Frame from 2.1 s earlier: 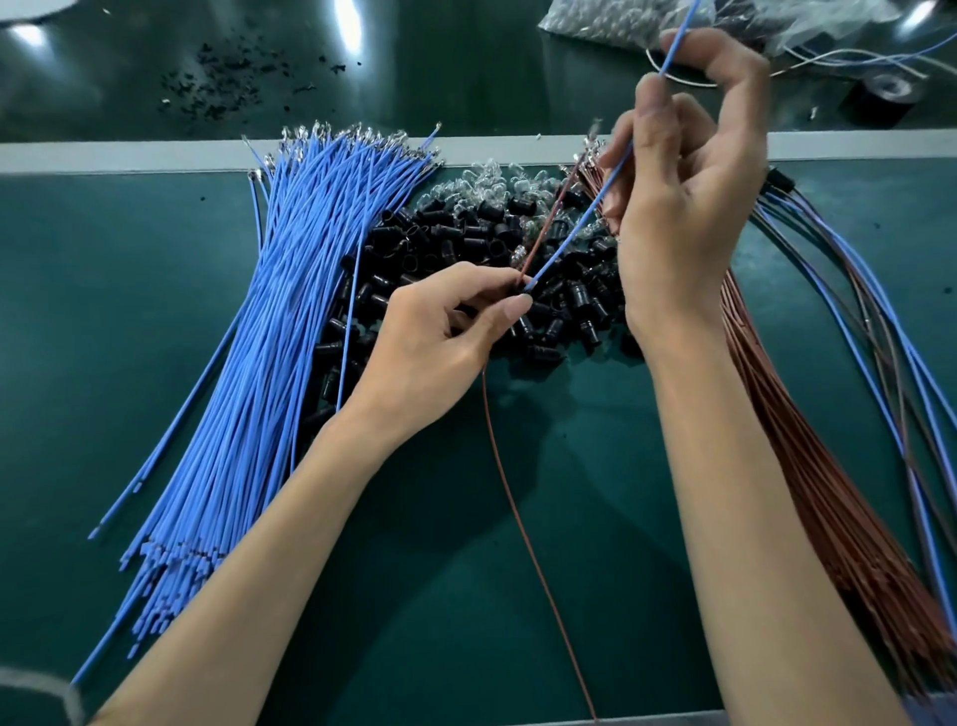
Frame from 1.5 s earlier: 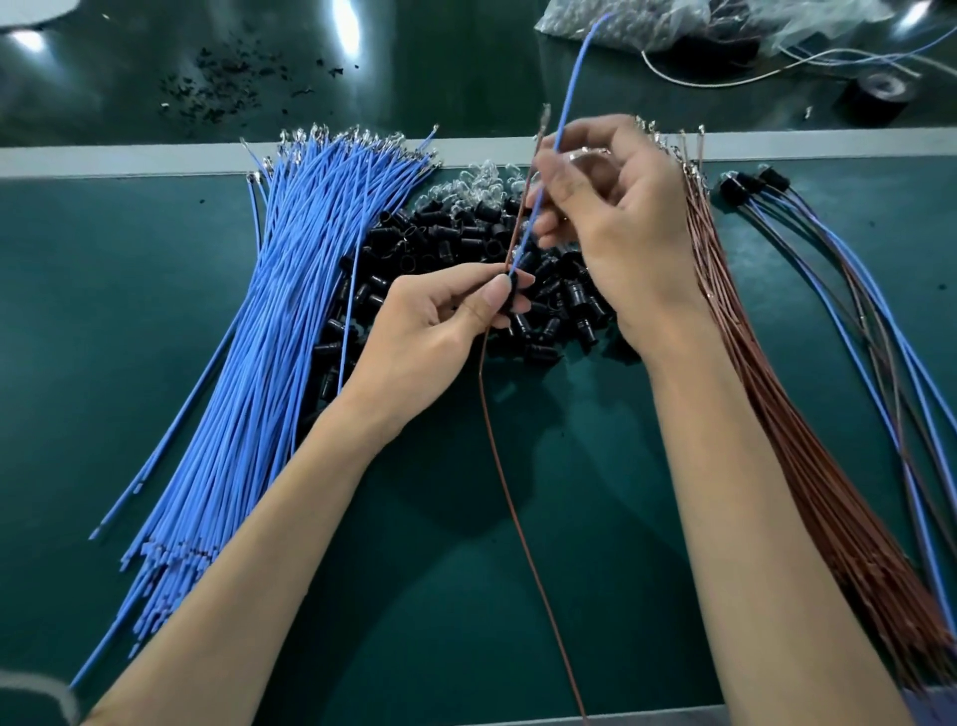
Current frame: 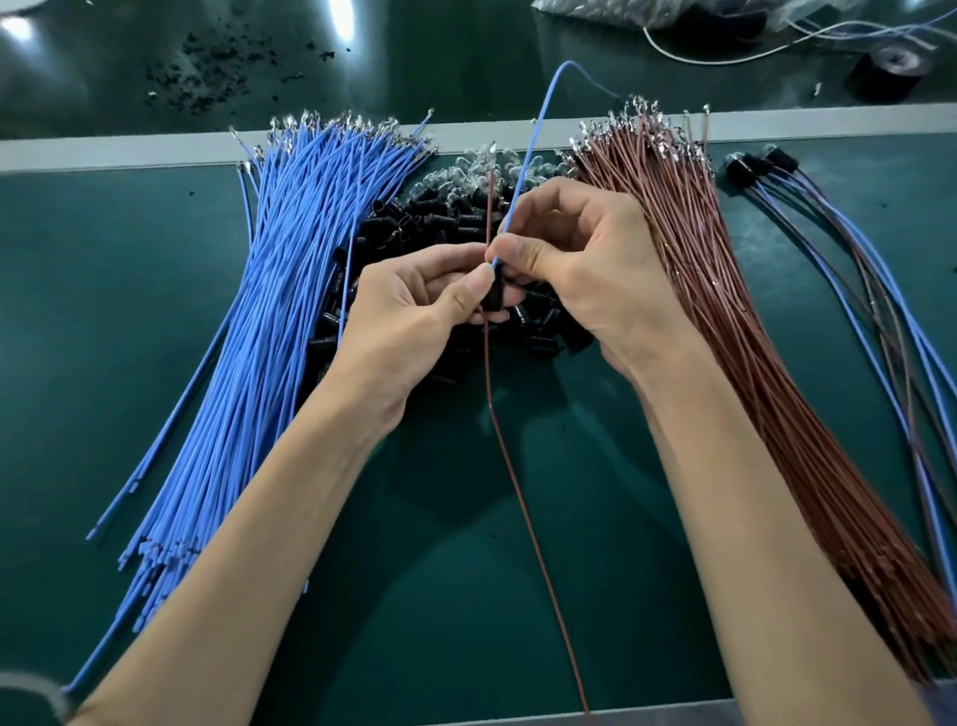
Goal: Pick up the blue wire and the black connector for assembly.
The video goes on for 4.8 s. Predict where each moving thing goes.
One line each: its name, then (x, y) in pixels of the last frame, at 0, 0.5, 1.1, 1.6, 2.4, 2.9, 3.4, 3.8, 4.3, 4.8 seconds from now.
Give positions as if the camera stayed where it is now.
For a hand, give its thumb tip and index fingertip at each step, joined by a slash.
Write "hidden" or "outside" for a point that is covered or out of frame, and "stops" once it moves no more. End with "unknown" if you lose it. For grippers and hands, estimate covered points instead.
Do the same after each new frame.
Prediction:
blue wire: (552, 85) (560, 91) (563, 119) (510, 148) (462, 345) (402, 450) (389, 471) (420, 457) (390, 474) (363, 483)
brown wire: (493, 419) (478, 422) (472, 423) (472, 407) (458, 414) (430, 380) (417, 462) (414, 494) (369, 474) (357, 509)
black connector: (492, 290) (497, 284) (502, 291) (485, 258) (446, 228) (443, 236) (500, 296) (576, 234) hidden hidden
left hand: (488, 273)/(507, 256) (503, 268)/(508, 257) (508, 273)/(509, 264) (482, 237)/(486, 228) (435, 208)/(451, 206) (436, 215)/(450, 212) (508, 274)/(522, 278) (520, 339)/(552, 368) (526, 276)/(544, 284) (512, 268)/(523, 294)
right hand: (489, 250)/(507, 237) (506, 222)/(519, 221) (512, 193)/(520, 222) (461, 308)/(479, 325) (431, 393)/(450, 418) (388, 440)/(406, 487) (551, 192)/(556, 192) (625, 165)/(632, 166) (519, 251)/(524, 240) (520, 254)/(518, 247)

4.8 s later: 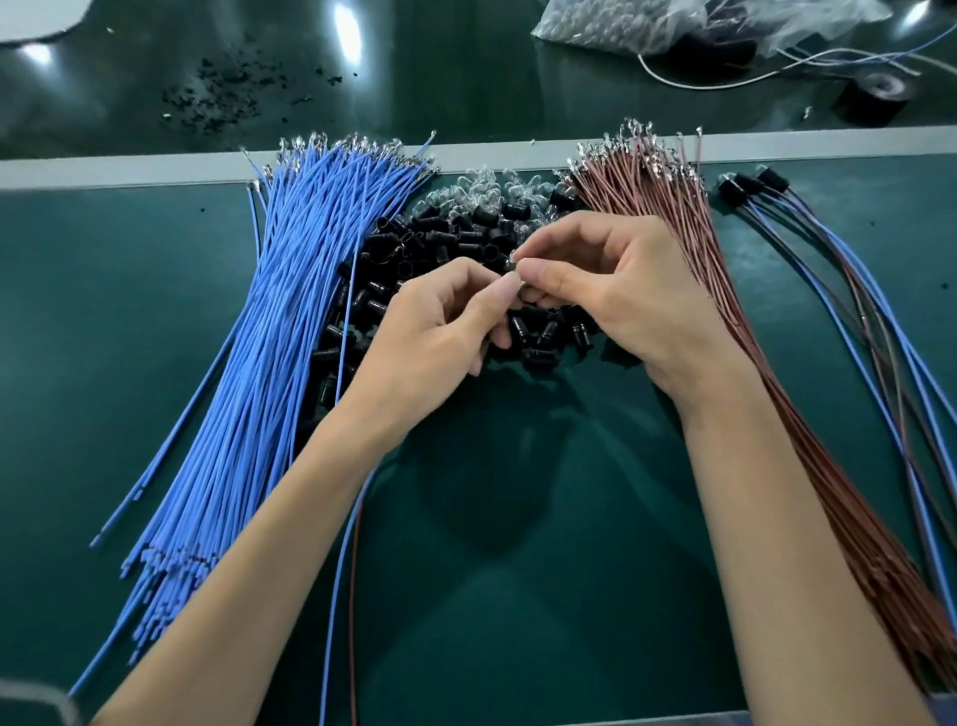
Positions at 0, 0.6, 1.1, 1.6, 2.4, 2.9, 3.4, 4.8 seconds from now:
blue wire: (363, 491) (337, 553) (322, 596) (319, 604) (317, 602) (315, 607) (316, 598) (310, 587)
brown wire: (357, 516) (353, 538) (348, 556) (351, 555) (351, 549) (349, 551) (353, 541) (337, 536)
small clear bulb: hidden hidden hidden hidden hidden (540, 207) (524, 273) (520, 280)
right hand: (518, 269)/(516, 262) (508, 229)/(513, 244) (555, 227)/(552, 221) (564, 176)/(575, 171) (533, 208)/(530, 192) (530, 184)/(547, 181) (529, 279)/(522, 259) (509, 287)/(512, 263)

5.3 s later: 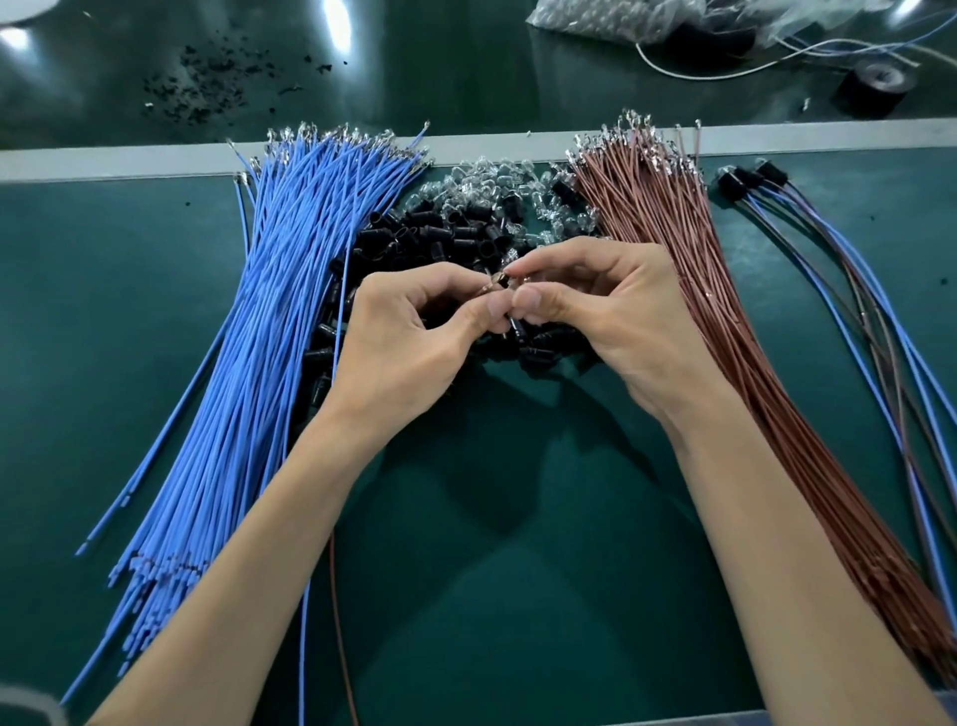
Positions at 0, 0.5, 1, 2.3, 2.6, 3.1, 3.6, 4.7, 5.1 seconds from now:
blue wire: (307, 593) (304, 596) (301, 628) (303, 658) (302, 639) (298, 634) (297, 608) (355, 444) (355, 449)
brown wire: (332, 545) (330, 548) (332, 571) (328, 616) (322, 602) (317, 601) (314, 580) (296, 582) (294, 585)
left hand: (508, 292)/(511, 302) (500, 292)/(505, 303) (493, 283)/(492, 287) (477, 272)/(467, 284) (502, 271)/(502, 249) (483, 251)/(491, 246) (506, 273)/(505, 278) (490, 312)/(488, 322) (492, 310)/(491, 319)
right hand: (510, 296)/(510, 270) (501, 295)/(505, 265) (507, 287)/(504, 260) (507, 274)/(494, 263) (518, 268)/(503, 248) (515, 266)/(507, 247) (520, 272)/(517, 242) (500, 290)/(492, 272) (501, 286)/(492, 273)

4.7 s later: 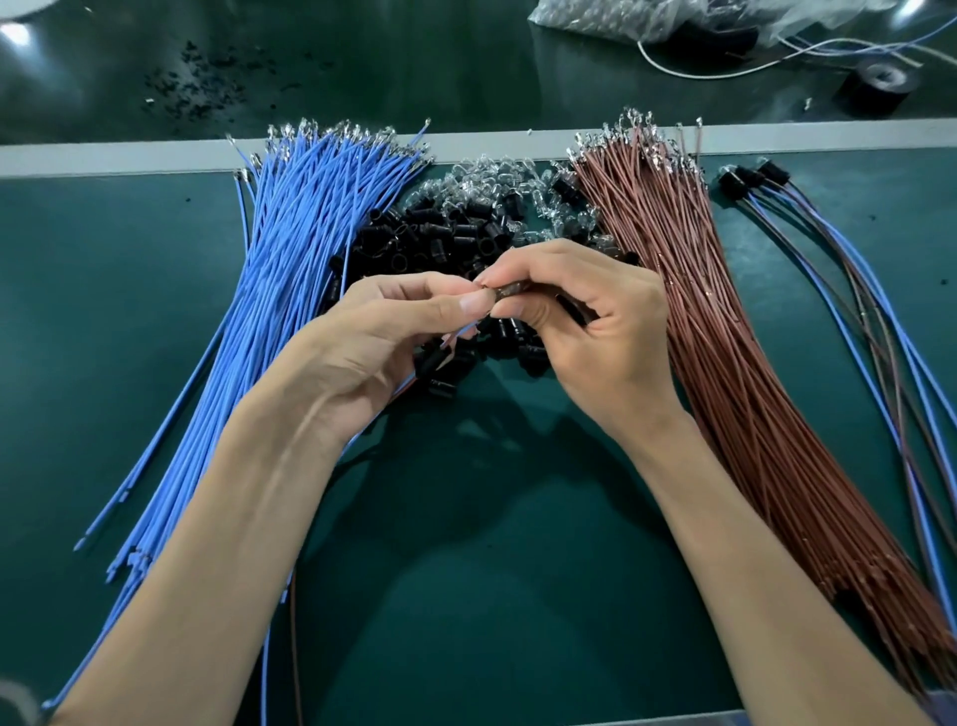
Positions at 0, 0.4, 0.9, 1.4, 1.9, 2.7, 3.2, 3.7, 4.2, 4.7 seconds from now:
blue wire: (353, 440) (353, 444) (365, 440) (340, 472) (361, 482) (347, 485) (359, 562) (364, 576) (359, 607) (365, 600)
brown wire: (293, 576) (291, 580) (298, 581) (290, 584) (343, 478) (333, 514) (347, 589) (350, 598) (352, 607) (354, 618)
black connector: (429, 361) (428, 361) (437, 360) (435, 371) (479, 323) (520, 295) (522, 272) (507, 276) (514, 269) (522, 262)
small clear bulb: (505, 289) (507, 286) (514, 282) (506, 289) (556, 254) (540, 271) (532, 246) hidden hidden hidden
left hand: (489, 309)/(487, 318) (491, 307)/(490, 316) (494, 297)/(508, 309) (492, 314)/(490, 328) (508, 333)/(507, 354) (511, 300)/(519, 344) (512, 276)/(534, 297) (509, 275)/(523, 308) (489, 275)/(520, 280) (504, 277)/(535, 271)
right hand: (499, 287)/(491, 268) (500, 283)/(491, 270) (501, 284)/(497, 264) (495, 293)/(487, 257) (548, 260)/(551, 209) (532, 275)/(532, 239) (523, 245)/(528, 187) (502, 250)/(517, 207) (486, 249)/(490, 224) (524, 222)/(520, 195)

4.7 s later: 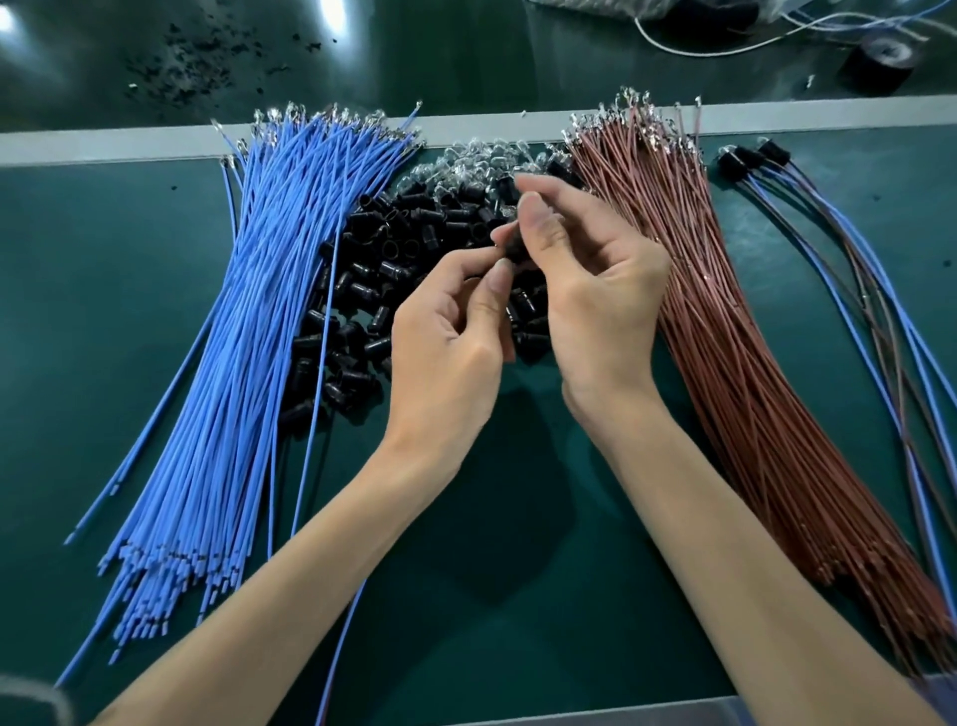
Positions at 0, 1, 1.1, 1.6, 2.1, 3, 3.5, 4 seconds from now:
blue wire: (359, 593) (360, 593) (353, 596) (331, 620) (308, 650) (344, 597) (379, 555) (925, 378)
brown wire: (348, 611) (348, 621) (345, 622) (334, 611) (327, 615) (333, 637) (368, 574) (901, 384)
black connector: (516, 247) (518, 256) (502, 254) (510, 249) (508, 260) (516, 257) (556, 216) hidden
left hand: (497, 263)/(529, 256) (501, 264)/(528, 265) (491, 267)/(517, 270) (490, 262)/(506, 285) (501, 267)/(508, 297) (508, 261)/(526, 278) (515, 265)/(544, 265) (638, 438)/(681, 404)
right hand: (517, 205)/(513, 178) (521, 214)/(508, 204) (504, 219)/(494, 210) (526, 228)/(514, 211) (517, 241)/(514, 245) (507, 241)/(513, 216) (561, 188)/(545, 168) (721, 77)/(719, 74)

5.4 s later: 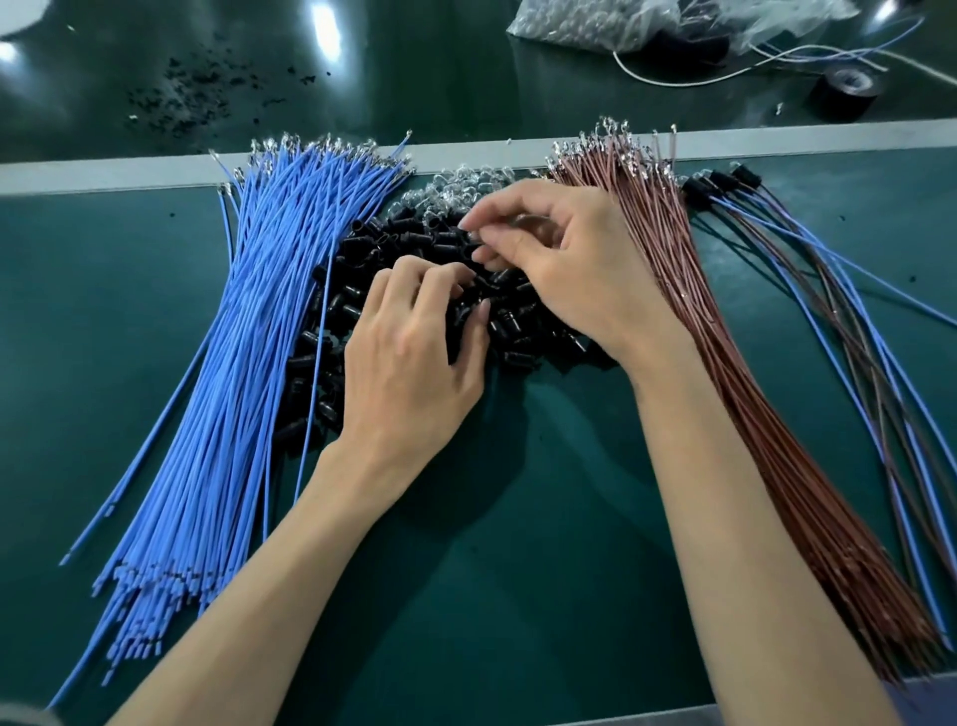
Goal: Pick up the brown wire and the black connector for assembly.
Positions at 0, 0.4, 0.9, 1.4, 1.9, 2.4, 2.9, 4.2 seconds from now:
black connector: hidden hidden hidden (486, 251) (488, 266) (498, 251) (481, 254) (475, 272)
brown wire: hidden hidden hidden hidden hidden (555, 224) (495, 181) (667, 83)
left hand: (475, 294)/(455, 275) (474, 300)/(460, 280) (486, 246)/(471, 218) (514, 231)/(487, 230) (519, 242)/(482, 264) (487, 196)/(525, 254) (476, 204)/(522, 260) (511, 280)/(505, 267)
right hand: (489, 233)/(470, 227) (583, 200)/(561, 192) (526, 244)/(517, 222) (608, 245)/(636, 255) (635, 239)/(643, 250) (629, 105)/(616, 124) (493, 194)/(479, 231) (578, 136)/(565, 142)

